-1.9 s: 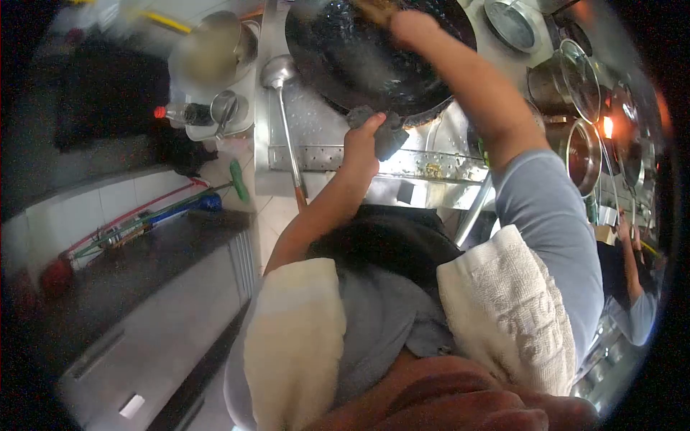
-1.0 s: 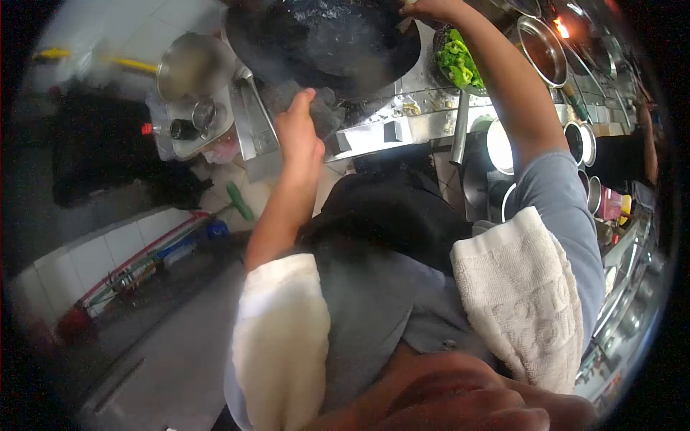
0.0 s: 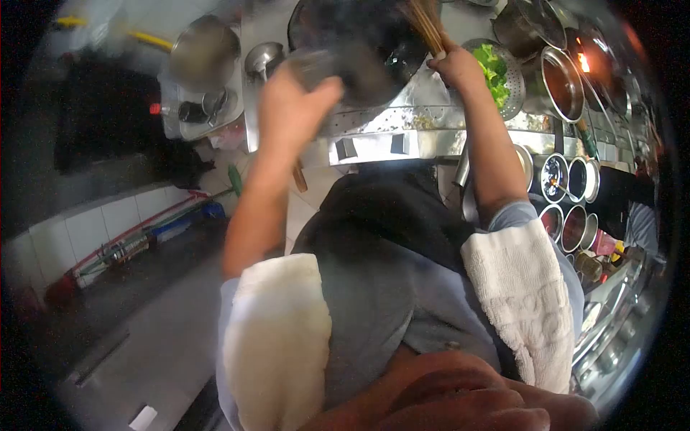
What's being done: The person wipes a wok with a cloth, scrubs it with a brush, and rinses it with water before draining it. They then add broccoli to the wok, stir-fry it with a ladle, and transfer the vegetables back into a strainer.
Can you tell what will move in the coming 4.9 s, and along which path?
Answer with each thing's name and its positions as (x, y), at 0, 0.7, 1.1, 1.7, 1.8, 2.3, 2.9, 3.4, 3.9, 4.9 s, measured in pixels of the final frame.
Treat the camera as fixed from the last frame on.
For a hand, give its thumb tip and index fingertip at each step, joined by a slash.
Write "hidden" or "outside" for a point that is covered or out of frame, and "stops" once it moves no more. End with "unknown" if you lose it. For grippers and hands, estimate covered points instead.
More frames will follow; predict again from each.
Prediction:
black wok: (358, 43) (342, 13) (345, 10) (342, 8) (342, 12) (345, 10) (351, 22) (329, 32) stops
dark gray cloth: (321, 73) (362, 85) (361, 82) (360, 84) (360, 85) (359, 83) (360, 84) (272, 181) (264, 209) (267, 188)
bamboo wok brush: (427, 30) outside outside (343, 43) (382, 21) (330, 45) (376, 23) (302, 115) (293, 110) (298, 127)
steel ladle with wooden handle: (270, 92) (270, 92) (270, 92) (270, 92) (270, 92) (270, 92) (270, 92) (270, 92) (270, 92) (312, 55)
left hand: (333, 83)/(316, 69) (353, 67)/(358, 77) (353, 67)/(359, 74) (351, 70)/(354, 74) (350, 70)/(354, 74) (347, 67)/(355, 77) (346, 64)/(355, 75) (273, 171)/(274, 168) (263, 202)/(264, 196) (268, 184)/(263, 178)
right hand: (433, 62)/(444, 35) outside outside (375, 49)/(357, 34) (402, 22)/(381, 8) (372, 52)/(351, 38) (395, 20)/(374, 11) (337, 152)/(331, 113) (310, 142)/(317, 127) (332, 156)/(345, 147)

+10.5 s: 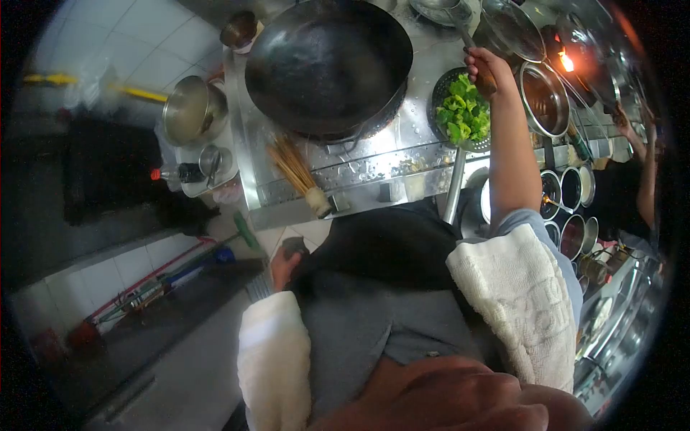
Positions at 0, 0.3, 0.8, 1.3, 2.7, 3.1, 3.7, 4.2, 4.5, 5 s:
dark gray cloth: (293, 249) (311, 204) (344, 153) (343, 162) (397, 216) (403, 217) (363, 174) (340, 152) (316, 177) (291, 216)
steel ladle with wooden handle: (469, 41) (470, 53) (427, 77) (380, 107) (582, 289) (582, 302) (571, 268) (397, 129) (376, 108) (483, 227)
left hand: (297, 247)/(293, 242) (308, 196)/(307, 194) (325, 135)/(340, 132) (329, 143)/(344, 140) (403, 216)/(399, 198) (409, 218)/(404, 197) (357, 168)/(354, 168) (326, 133)/(336, 130) (307, 169)/(316, 165) (287, 214)/(269, 209)
right hand: (472, 49)/(470, 54) (483, 71)/(482, 77) (451, 121)/(444, 106) (402, 171)/(403, 159) (574, 295)/(571, 297) (576, 313)/(572, 315) (562, 336)/(560, 312) (423, 181)/(418, 165) (395, 162)/(400, 132) (468, 281)/(480, 257)

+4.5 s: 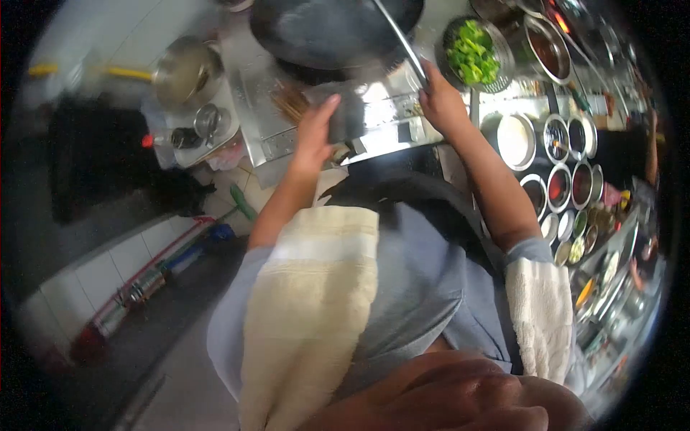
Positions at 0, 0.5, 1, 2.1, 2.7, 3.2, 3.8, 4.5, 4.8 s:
dark gray cloth: (336, 112) (304, 167) (299, 166) stops
steel ladle with wooden handle: (399, 38) (515, 154) (533, 203) (537, 204) (538, 206) (534, 203) (538, 202) stops
left hand: (330, 100)/(337, 98) (300, 162)/(279, 159) (503, 178)/(496, 173) (504, 147)/(499, 146) (501, 145)/(497, 143) (501, 144)/(498, 140) (499, 145)/(496, 142) (498, 146)/(494, 142) (505, 147)/(502, 146)
right hand: (422, 91)/(425, 62) (507, 210)/(514, 186) (522, 254)/(536, 231) (529, 260)/(541, 235) (529, 263)/(543, 236) (524, 261)/(539, 235) (527, 264)/(541, 237) (528, 268)/(540, 240) (530, 261)/(541, 236)

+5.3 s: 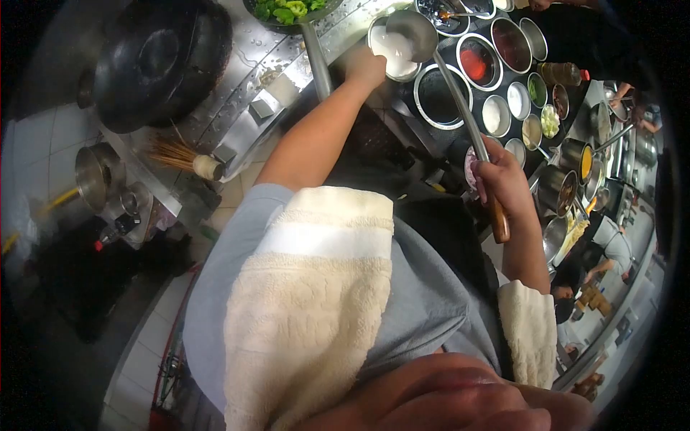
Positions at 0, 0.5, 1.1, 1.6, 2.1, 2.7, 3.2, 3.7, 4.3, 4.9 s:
steel ladle with wooden handle: (458, 108) (452, 102) (441, 98) (453, 89) (359, 20) (154, 73) (222, 27) (432, 85) (335, 29) (151, 103)
steel bowl of white slurry: (395, 48) (379, 46) stops
left hand: (377, 57)/(370, 55) (361, 61)/(358, 59) (365, 47)/(365, 57) (365, 64)/(362, 62) (310, 105)/(313, 100) (186, 186)/(189, 181) (209, 154)/(212, 149) (307, 112)/(309, 105) (303, 130)/(300, 125) (154, 126)/(172, 114)
right hand: (476, 166)/(471, 135) (479, 169)/(468, 140) (464, 161)/(465, 124) (495, 150)/(473, 133) (448, 97)/(413, 66) (181, 81)/(185, 82) (267, 58)/(259, 49) (453, 171)/(456, 131) (404, 122)/(389, 89) (184, 103)/(177, 86)

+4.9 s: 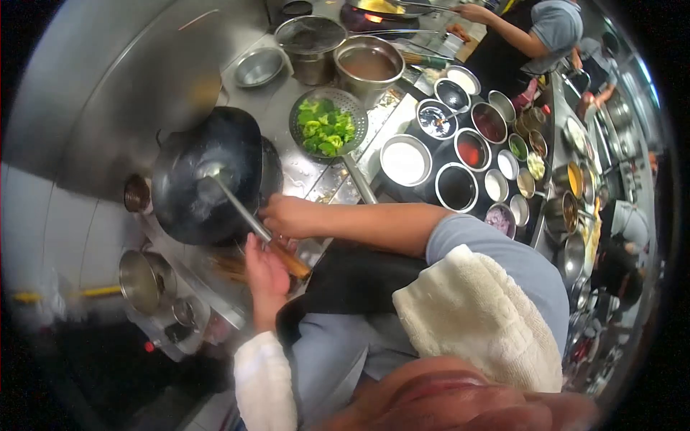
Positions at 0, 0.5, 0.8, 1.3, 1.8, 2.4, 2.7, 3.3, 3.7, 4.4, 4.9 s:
dark gray cloth: hidden hidden hidden hidden hidden hidden hidden (263, 307) (227, 309) (246, 243) (251, 222)
steel ladle with wooden handle: (248, 219) (223, 231) (237, 230) (219, 246) (223, 235) (234, 216) (262, 175) (276, 136) (411, 79) (382, 73) (239, 160)
perforated steel strainer: (328, 124) (332, 124) (334, 128) (299, 112) (254, 114) (320, 124) stops
broccoli florets: (326, 126) (328, 128) (329, 129) (289, 118) (214, 180) stops
left hand: (255, 238)/(268, 230) (240, 252)/(244, 245) (255, 256)/(260, 245) (250, 267)/(245, 258) (260, 254)/(250, 248) (265, 237)/(268, 222) (303, 192)/(297, 173) (276, 312)/(265, 325) (243, 327)/(225, 321) (238, 244)/(242, 234) (235, 225)/(249, 215)
right hand: (279, 222)/(268, 208) (361, 195)/(367, 184) (358, 199)/(360, 197) (358, 195)/(354, 188) (297, 164)/(300, 149) (362, 183)/(365, 178) (307, 207)/(300, 208) (312, 155)/(304, 139) (452, 123)/(445, 98) (446, 124)/(432, 100) (292, 166)/(275, 155)

